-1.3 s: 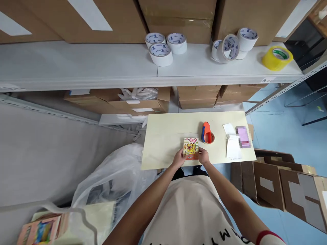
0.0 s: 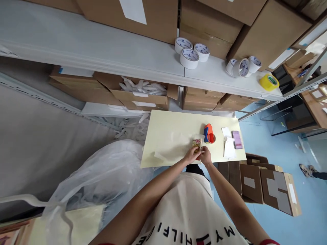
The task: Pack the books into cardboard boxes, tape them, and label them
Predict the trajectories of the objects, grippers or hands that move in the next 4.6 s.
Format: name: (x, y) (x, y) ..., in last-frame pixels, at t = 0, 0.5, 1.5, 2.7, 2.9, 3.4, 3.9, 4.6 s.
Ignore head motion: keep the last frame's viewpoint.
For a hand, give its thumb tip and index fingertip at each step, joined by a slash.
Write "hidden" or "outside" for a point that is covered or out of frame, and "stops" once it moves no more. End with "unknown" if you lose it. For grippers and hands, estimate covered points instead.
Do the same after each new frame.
small colorful book: (196, 146) (184, 145) (194, 150) (183, 147) (180, 144) (159, 123) (158, 122) (161, 123)
translucent white wrapping sheet: (185, 147) (181, 146) (190, 149) (183, 148) (180, 144) (159, 123) (158, 122) (161, 123)
left hand: (201, 152)/(199, 149) (181, 146)/(182, 150) (190, 151)/(190, 149) (177, 155)/(175, 153) (176, 153)/(175, 152) (158, 133)/(156, 132) (154, 134)/(150, 131) (167, 173)/(165, 171)
right hand: (198, 153)/(200, 149) (182, 153)/(182, 148) (198, 155)/(198, 150) (188, 157)/(189, 153) (184, 155)/(183, 151) (164, 134)/(163, 131) (165, 135)/(167, 127) (188, 156)/(186, 151)

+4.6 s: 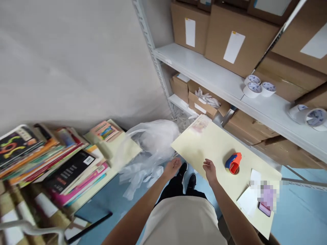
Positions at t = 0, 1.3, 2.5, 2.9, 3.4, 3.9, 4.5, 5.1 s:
cardboard box with white labels: hidden outside outside outside (107, 237) (199, 171) (210, 146) (214, 145)
left hand: (182, 162)/(181, 160) outside outside outside (64, 230)/(84, 213) (172, 159)/(173, 153) (192, 142)/(190, 140) (197, 150)/(201, 136)
right hand: (204, 164)/(205, 160) outside outside (80, 232)/(108, 198) (175, 213)/(186, 191) (232, 179)/(233, 177) (234, 159)/(235, 157) (225, 160)/(233, 154)

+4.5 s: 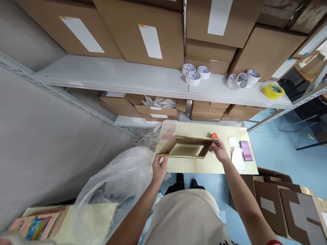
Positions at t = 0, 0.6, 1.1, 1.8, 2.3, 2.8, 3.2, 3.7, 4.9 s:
cardboard box with white labels: (187, 147) (190, 143) (191, 146) (188, 148) (190, 149) (188, 150) (188, 152) (186, 154) (189, 151)
orange and blue tape dispenser: (214, 137) (214, 137) (214, 137) (214, 137) (213, 141) (215, 134) (198, 146) (202, 147) (204, 147)
left hand: (169, 154)/(167, 154) (179, 158)/(174, 143) (177, 151)/(173, 144) (177, 154)/(175, 146) (189, 160)/(188, 148) (191, 161)/(189, 148) (191, 158)/(192, 150) (189, 143)/(191, 146) (185, 157)/(175, 141)
right hand: (212, 143)/(212, 140) (206, 148)/(210, 138) (208, 150)/(208, 144) (200, 153)/(199, 144) (210, 145)/(211, 142) (218, 140)/(220, 138) (202, 138)/(204, 141) (202, 140)/(206, 144) (204, 143)/(207, 144)

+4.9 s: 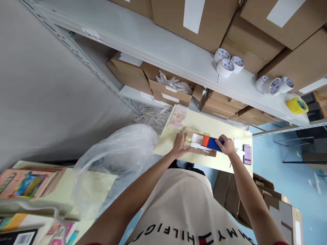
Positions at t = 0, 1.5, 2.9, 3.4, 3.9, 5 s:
cardboard box with white labels: (198, 143) (197, 142) (206, 145) (202, 143) (206, 147) (208, 140)
orange and blue tape dispenser: (212, 143) (228, 141) (230, 147) stops
left hand: (194, 148)/(186, 130) (212, 156)/(213, 149) (193, 134)/(192, 132) (189, 150)/(188, 138) (190, 132)/(189, 128) (198, 149)/(194, 133)
right hand: (217, 139)/(218, 140) (219, 144)/(219, 145) (224, 143)/(222, 141) (209, 158)/(215, 149) (229, 153)/(232, 147) (217, 147)/(226, 138)

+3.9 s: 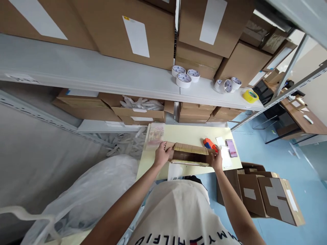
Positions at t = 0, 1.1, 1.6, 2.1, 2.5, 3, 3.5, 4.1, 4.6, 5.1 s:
small colorful book: (156, 134) (156, 134) (155, 135) (156, 136) (175, 132) (193, 149) (189, 149) (189, 149) hidden hidden
translucent white wrapping sheet: (156, 134) (156, 134) (155, 135) (156, 136) (177, 132) (194, 149) (189, 149) (189, 149) hidden hidden
cardboard box with white labels: (190, 155) (191, 148) (192, 150) (192, 150) (189, 149) stops
left hand: (169, 147)/(168, 143) (183, 161)/(175, 146) (156, 140)/(149, 139) (153, 144)/(152, 139) (165, 134)/(165, 129) (188, 149)/(188, 146) (174, 152)/(167, 143) (172, 160)/(179, 153) (174, 148)/(177, 141) (184, 153)/(187, 142)
right hand: (212, 153)/(214, 147) (201, 151)/(207, 140) (198, 161)/(208, 145) (197, 160)/(209, 145) (196, 158)/(207, 145) (196, 159)/(207, 147) (208, 152)/(212, 145) (203, 165)/(200, 155) (202, 148)/(207, 137) (198, 152)/(200, 144)

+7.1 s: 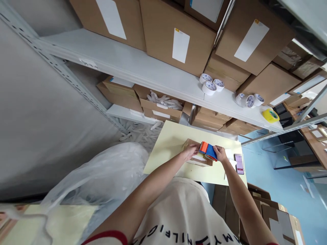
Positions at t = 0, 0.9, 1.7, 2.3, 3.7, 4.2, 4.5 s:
cardboard box with white labels: (198, 153) (198, 153) (198, 153) (194, 151) (193, 151) (190, 156) (188, 155)
orange and blue tape dispenser: (208, 150) (210, 153) (209, 153) (216, 158) (219, 159) stops
left hand: (203, 146)/(200, 147) (182, 142)/(181, 146) (194, 165)/(197, 141) (208, 169)/(208, 150) (184, 156)/(174, 147) (182, 151)/(180, 149) (183, 151)/(178, 144)
right hand: (213, 146)/(217, 152) (214, 149)/(218, 156) (210, 152)/(214, 154) (218, 157)/(220, 159) (211, 167)/(215, 153) (205, 156)/(203, 153) (201, 155)/(200, 153)

